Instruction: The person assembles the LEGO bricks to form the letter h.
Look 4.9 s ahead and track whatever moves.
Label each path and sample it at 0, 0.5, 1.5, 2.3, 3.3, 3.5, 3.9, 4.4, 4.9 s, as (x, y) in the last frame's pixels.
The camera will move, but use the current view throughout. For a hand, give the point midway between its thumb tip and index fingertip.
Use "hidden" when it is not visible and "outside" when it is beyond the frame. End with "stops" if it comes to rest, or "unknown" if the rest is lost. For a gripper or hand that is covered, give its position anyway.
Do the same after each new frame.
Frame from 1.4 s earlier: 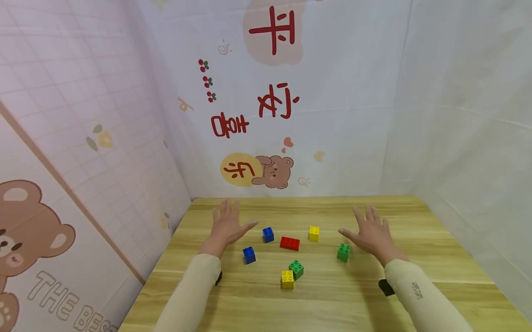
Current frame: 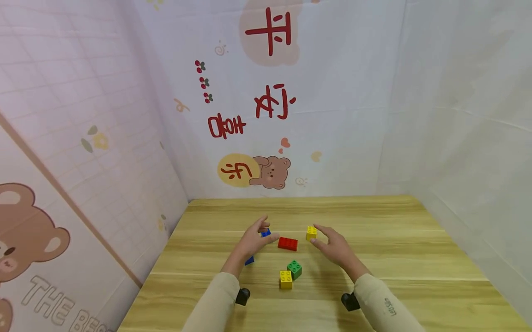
yellow square brick: (285, 279) (285, 279) (285, 279) (286, 278) (283, 268) stops
green square brick: (294, 269) (294, 269) (294, 269) (294, 268) (301, 254) (296, 253) (290, 252) (285, 256) (283, 259)
left hand: (273, 225) (276, 240) (283, 270) (284, 280) (282, 271) stops
right hand: (314, 234) (304, 250) (294, 264) (294, 267) (301, 256) (297, 253) (292, 252) (286, 257) (283, 260)

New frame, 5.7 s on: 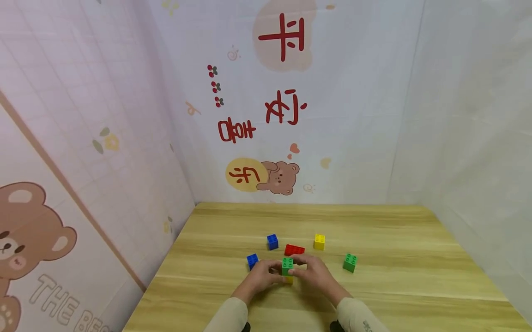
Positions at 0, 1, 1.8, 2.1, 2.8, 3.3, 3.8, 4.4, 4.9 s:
left hand: (287, 278) (284, 277) (279, 250) (281, 239) (308, 218) (321, 221) (325, 231) (320, 244) (320, 242)
right hand: (288, 268) (291, 264) (319, 257) (324, 251) (349, 237) (363, 238) (360, 248) (356, 258) (356, 261)

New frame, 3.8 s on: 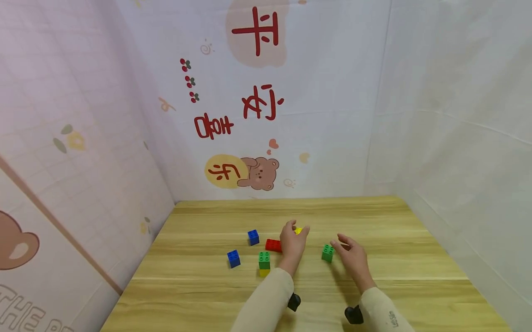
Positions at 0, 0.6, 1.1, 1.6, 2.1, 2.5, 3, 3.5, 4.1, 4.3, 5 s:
yellow square brick: (298, 231) (299, 234) (299, 233) (300, 233) (301, 235) (304, 240) (309, 250) (311, 260) stops
green square brick: (327, 253) (327, 252) (329, 251) (328, 251) (329, 252) (329, 252) (329, 248) (326, 239) (317, 238) (315, 240) (315, 250)
left hand: (303, 225) (299, 238) (300, 236) (301, 236) (302, 239) (305, 244) (310, 253) (312, 261) stops
right hand: (337, 240) (334, 250) (334, 252) (332, 254) (332, 254) (333, 254) (333, 248) (330, 239) (321, 236) (318, 239) (317, 250)

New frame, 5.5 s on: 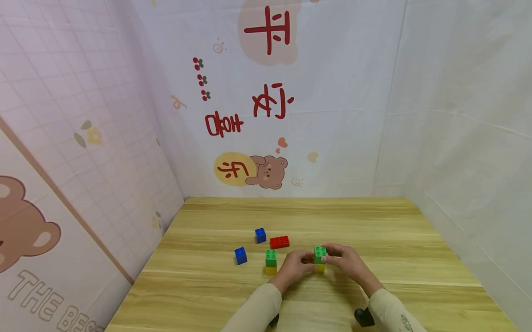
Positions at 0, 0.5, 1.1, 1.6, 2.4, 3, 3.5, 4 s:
left hand: (319, 265) (319, 265) (319, 265) (319, 265) (318, 262) (317, 250) (313, 232) (294, 218)
right hand: (322, 255) (322, 255) (323, 256) (323, 256) (326, 258) (328, 249) (332, 239) (329, 231)

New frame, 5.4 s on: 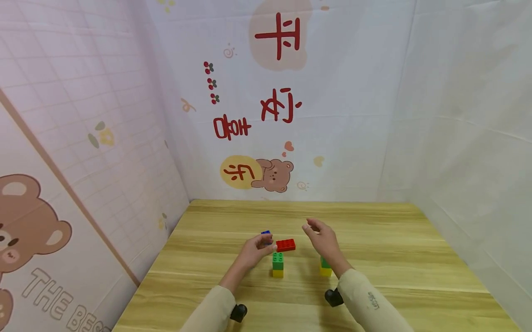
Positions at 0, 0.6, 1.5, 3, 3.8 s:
left hand: (274, 242) (276, 257) (279, 260) stops
right hand: (305, 224) (292, 230) (289, 242) (292, 251) (291, 253)

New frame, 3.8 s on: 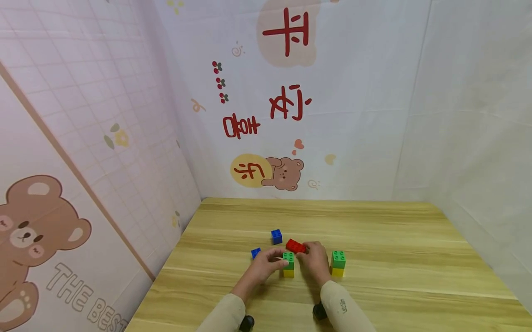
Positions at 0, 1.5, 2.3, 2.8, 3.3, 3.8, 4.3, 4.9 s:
yellow square brick: (288, 273) (290, 273) (300, 270) (310, 269) (318, 270) stops
green square brick: (288, 261) (289, 260) (300, 257) (310, 257) (318, 258) (321, 258) (321, 260) (322, 263)
red rectangular brick: (296, 247) (293, 230) (318, 229) (328, 235) (333, 239) (334, 244) (331, 248) (329, 249)
left hand: (288, 260) (289, 261) (300, 259) (309, 259) (317, 260) (321, 261) (318, 260) (321, 252)
right hand: (300, 253) (299, 234) (325, 233) (335, 238) (340, 241) (340, 246) (337, 250) (335, 252)

